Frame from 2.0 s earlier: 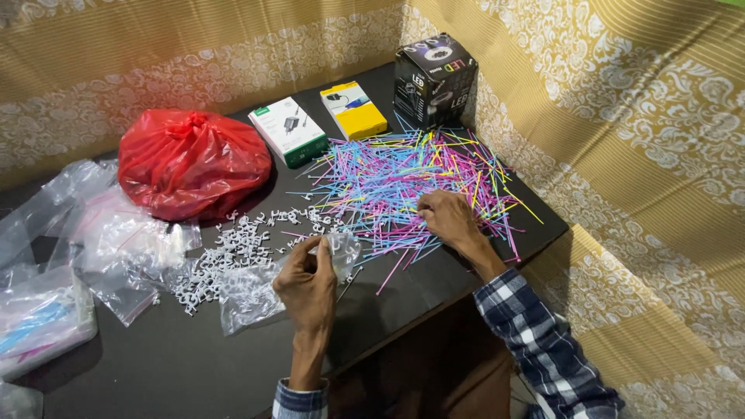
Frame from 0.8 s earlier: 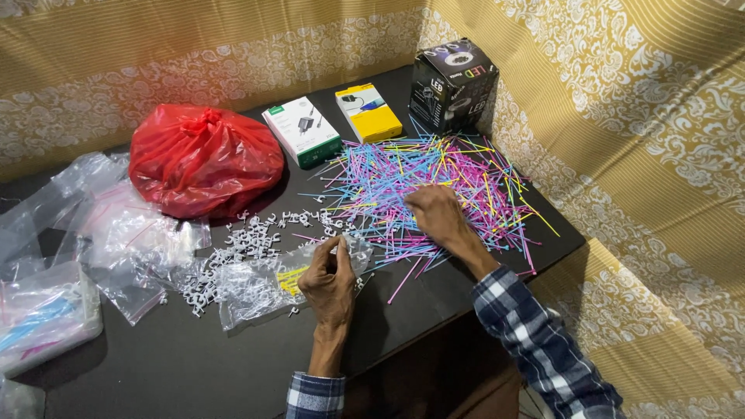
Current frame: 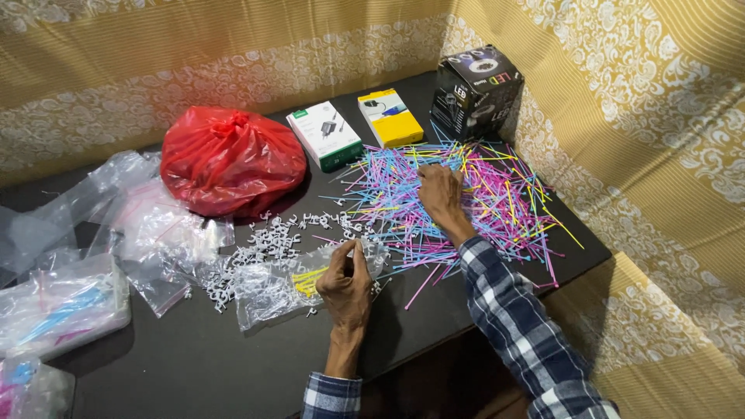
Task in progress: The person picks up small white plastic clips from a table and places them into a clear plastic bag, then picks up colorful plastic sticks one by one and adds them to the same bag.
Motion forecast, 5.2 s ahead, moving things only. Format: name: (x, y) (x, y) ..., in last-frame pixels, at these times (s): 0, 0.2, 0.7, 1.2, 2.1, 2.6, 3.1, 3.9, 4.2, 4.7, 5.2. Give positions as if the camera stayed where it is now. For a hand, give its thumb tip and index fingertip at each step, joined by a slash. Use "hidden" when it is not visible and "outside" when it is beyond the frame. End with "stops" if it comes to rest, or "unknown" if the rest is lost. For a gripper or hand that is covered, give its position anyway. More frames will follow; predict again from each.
clear zip bag with clips and yellow sticks: (307, 283) (307, 283) (305, 283) (306, 284) (307, 283) (308, 285) (298, 287) (329, 275) (329, 273) (327, 277) (319, 279)
yellow plastic stick: hidden hidden hidden hidden (415, 205) (403, 225) (353, 252) hidden hidden hidden hidden
left hand: (355, 247)/(357, 245) (356, 247)/(358, 246) (352, 248)/(354, 245) (352, 247)/(353, 245) (353, 248)/(355, 246) (349, 246)/(352, 246) (333, 249)/(335, 247) (356, 242)/(358, 242) stops
right hand: (419, 183)/(417, 176) (429, 179)/(423, 175) (433, 201)/(428, 198) (396, 212)/(387, 209) (434, 212)/(423, 210) (378, 243)/(376, 235) (353, 257)/(345, 245) (453, 229)/(454, 221) (457, 231)/(452, 231) (454, 183)/(452, 185) (466, 185)/(462, 184)

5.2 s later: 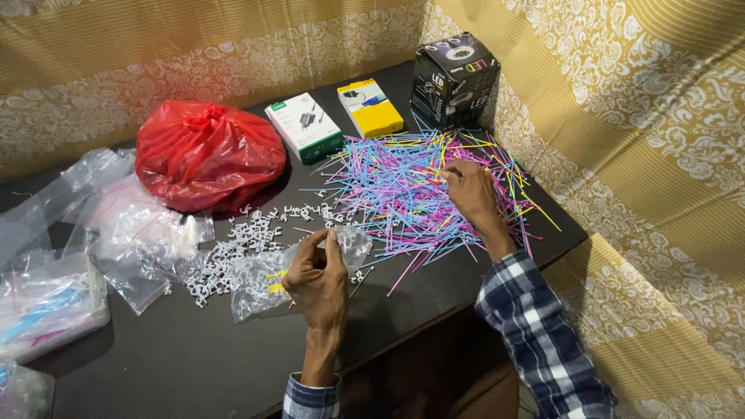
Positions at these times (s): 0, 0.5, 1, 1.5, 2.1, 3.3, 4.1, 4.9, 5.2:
clear zip bag with clips and yellow sticks: (297, 272) (296, 273) (297, 271) (277, 271) (290, 272) (279, 271) stops
yellow plastic stick: (435, 172) (428, 187) (348, 234) hidden hidden hidden hidden hidden hidden
yellow plastic stick: hidden hidden hidden hidden hidden hidden (411, 165) (403, 181) (389, 188)
left hand: (330, 235)/(333, 233) (332, 231)/(336, 231) (326, 227)/(329, 227) (300, 226)/(303, 226) (322, 226)/(323, 223) (309, 230)/(312, 229) stops
right hand: (445, 175)/(442, 174) (437, 191)/(430, 183) (369, 226)/(357, 222) (402, 177)/(398, 174) (437, 169)/(436, 164) (421, 209)/(414, 205) (417, 168)/(413, 164) (416, 184)/(411, 177) (409, 190)/(405, 182)

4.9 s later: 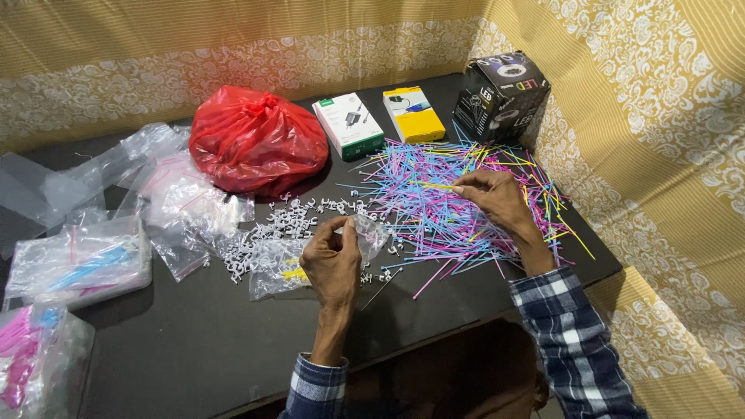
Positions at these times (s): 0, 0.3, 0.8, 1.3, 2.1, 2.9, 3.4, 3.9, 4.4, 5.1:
clear zip bag with clips and yellow sticks: (314, 258) (314, 257) (318, 258) (312, 257) (298, 260) (296, 257) (291, 259) stops
yellow plastic stick: (443, 187) (431, 192) (381, 229) hidden hidden hidden hidden hidden hidden hidden
yellow plastic stick: hidden hidden hidden hidden hidden hidden hidden hidden (447, 179) (470, 231)
left hand: (350, 224)/(352, 222) (349, 224)/(351, 223) (353, 226)/(356, 224) (344, 222)/(346, 221) (344, 221)/(346, 219) (341, 222)/(343, 218) (338, 219)/(340, 216) stops
right hand: (455, 192)/(451, 184) (451, 197)/(447, 188) (415, 219)/(406, 222) (401, 212)/(384, 202) (429, 198)/(424, 191) (441, 164)/(439, 162) (449, 197)/(442, 192) (452, 206)/(448, 202) (454, 192)/(445, 176) (479, 232)/(477, 229)

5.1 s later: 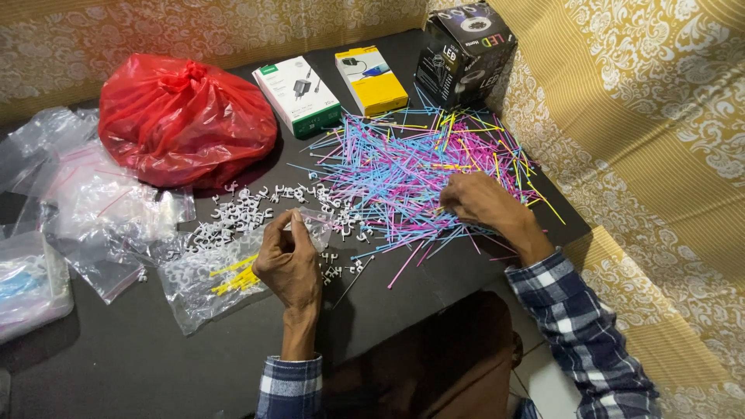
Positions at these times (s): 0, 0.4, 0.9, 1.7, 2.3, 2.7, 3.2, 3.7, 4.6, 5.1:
clear zip bag with clips and yellow sticks: (244, 272) (243, 272) (245, 271) (249, 273) (253, 274) (247, 278) (267, 279) (268, 280) (245, 287) (244, 289)
yellow plastic stick: (442, 208) (434, 170) (419, 167) (451, 181) (376, 201) (307, 244) hidden hidden hidden hidden
left hand: (291, 215)/(294, 214) (294, 217)/(296, 214) (294, 214)/(296, 213) (288, 222)/(291, 220) (287, 231)/(292, 229) (273, 238)/(274, 233) (290, 234)/(295, 235) (293, 236)/(295, 234) stops
right hand: (451, 209)/(449, 205) (440, 170)/(434, 161) (421, 174)/(417, 166) (447, 179)/(446, 169) (376, 200)/(379, 193) (297, 255)/(290, 246) (327, 250)/(322, 244) (432, 153)/(433, 146) (403, 140)/(404, 143) (387, 145)/(388, 143)

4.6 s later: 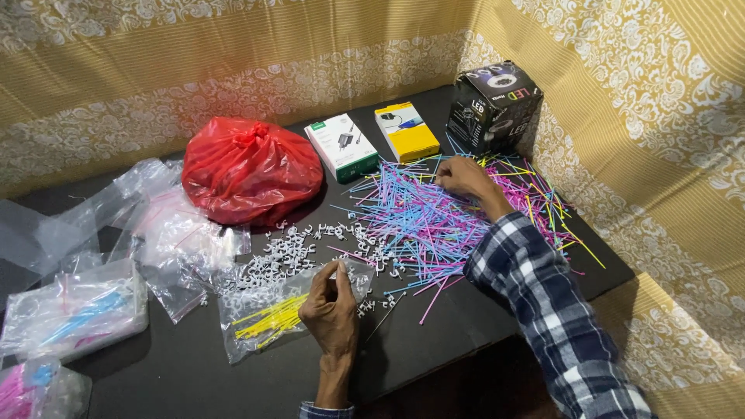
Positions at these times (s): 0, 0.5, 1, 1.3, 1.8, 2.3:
yellow plastic stick: hidden (413, 175) (430, 172) (426, 186) (433, 177) (448, 234)
right hand: (437, 181)/(438, 184) (422, 186)/(422, 184) (442, 179)/(436, 170) (435, 197)/(428, 189) (444, 188)/(439, 182) (442, 221)/(437, 208)

